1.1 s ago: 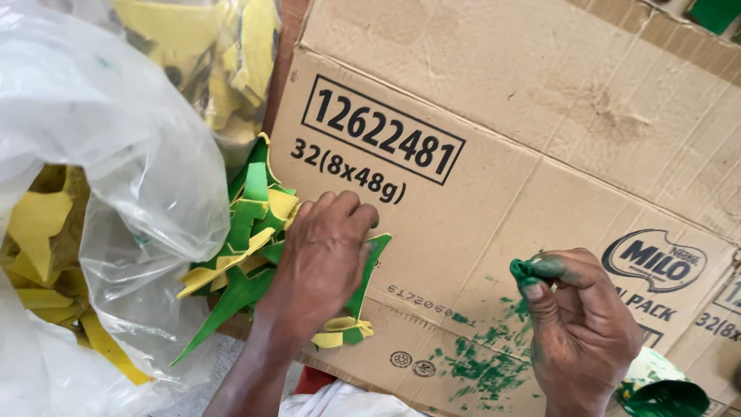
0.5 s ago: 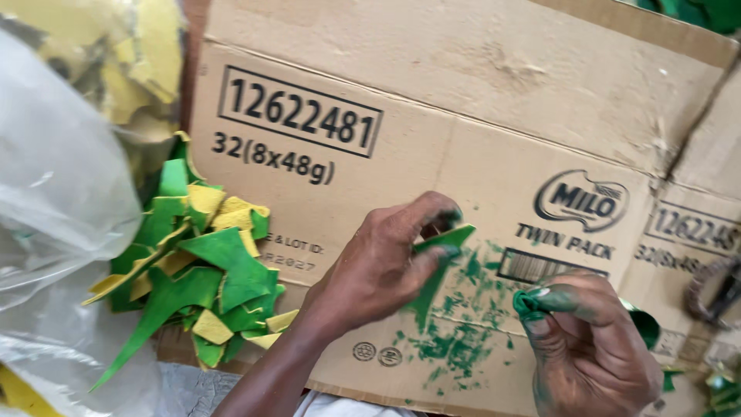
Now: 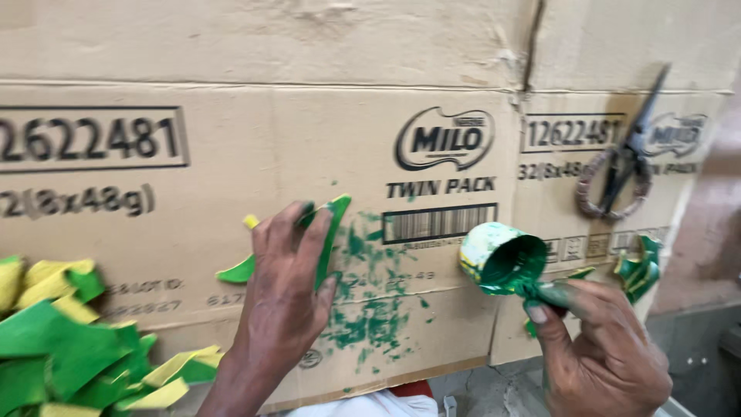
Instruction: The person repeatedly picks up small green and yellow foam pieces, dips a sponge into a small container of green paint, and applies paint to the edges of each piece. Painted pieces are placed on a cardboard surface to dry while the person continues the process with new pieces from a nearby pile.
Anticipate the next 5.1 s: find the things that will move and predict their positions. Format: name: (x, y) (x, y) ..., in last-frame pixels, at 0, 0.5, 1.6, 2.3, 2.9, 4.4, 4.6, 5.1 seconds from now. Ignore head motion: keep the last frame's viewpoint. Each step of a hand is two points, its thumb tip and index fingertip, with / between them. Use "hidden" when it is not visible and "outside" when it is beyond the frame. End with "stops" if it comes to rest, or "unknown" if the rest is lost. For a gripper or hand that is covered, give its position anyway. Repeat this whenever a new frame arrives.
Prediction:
green paint-soaked sponge: (530, 290) (520, 267) (495, 360) (346, 315) (342, 325) (343, 331) (352, 383) (347, 313)
long green foam piece: (328, 237) (384, 271) (350, 315) (339, 308) (335, 308) (331, 326) (331, 330) (332, 317)
left hand: (332, 283)/(324, 211) (358, 271)/(356, 227) (318, 354)/(320, 343) (322, 351)/(317, 330) (318, 352)/(313, 336) (315, 365)/(310, 357) (315, 363)/(310, 355) (312, 361)/(309, 351)
right hand: (531, 305)/(547, 286) (522, 278)/(527, 264) (487, 348)/(494, 343) (350, 318)/(349, 315) (355, 326)/(350, 321) (346, 332)/(339, 331) (362, 384)/(357, 382) (352, 316)/(348, 313)

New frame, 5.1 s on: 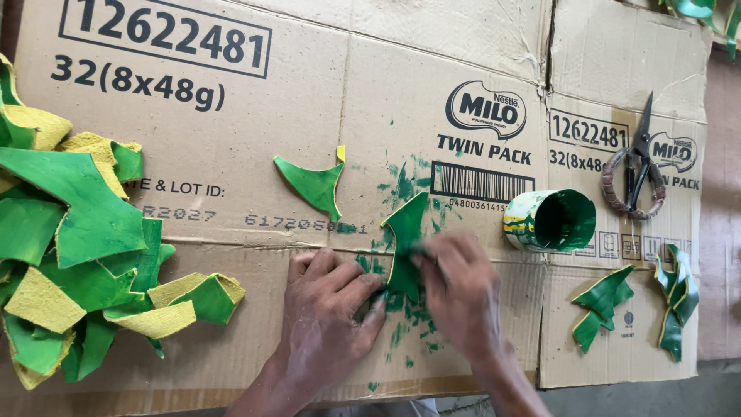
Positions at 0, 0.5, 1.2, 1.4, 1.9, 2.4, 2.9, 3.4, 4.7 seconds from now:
green paint-soaked sponge: (417, 250) (416, 288) (490, 128) (479, 203) (475, 151) outside outside outside (446, 107)
long green foam piece: (405, 243) (404, 242) (403, 243) (412, 237) (425, 194) (406, 40) outside outside hidden
green foam piece with yellow tip: (315, 185) (315, 185) (315, 185) (315, 185) (315, 185) (315, 185) (315, 185) (315, 185) (379, 212)
left hand: (382, 305)/(381, 283) (370, 304)/(371, 272) (384, 308)/(358, 231) (413, 287)/(387, 205) (386, 207)/(394, 191) (380, 59)/(384, 32) outside outside (368, 188)/(357, 114)
right hand: (420, 256)/(419, 245) (418, 289)/(421, 276) (507, 141)/(513, 140) (487, 208)/(496, 204) (484, 157)/(499, 134) (461, 1)/outside outside outside (458, 112)/(464, 88)

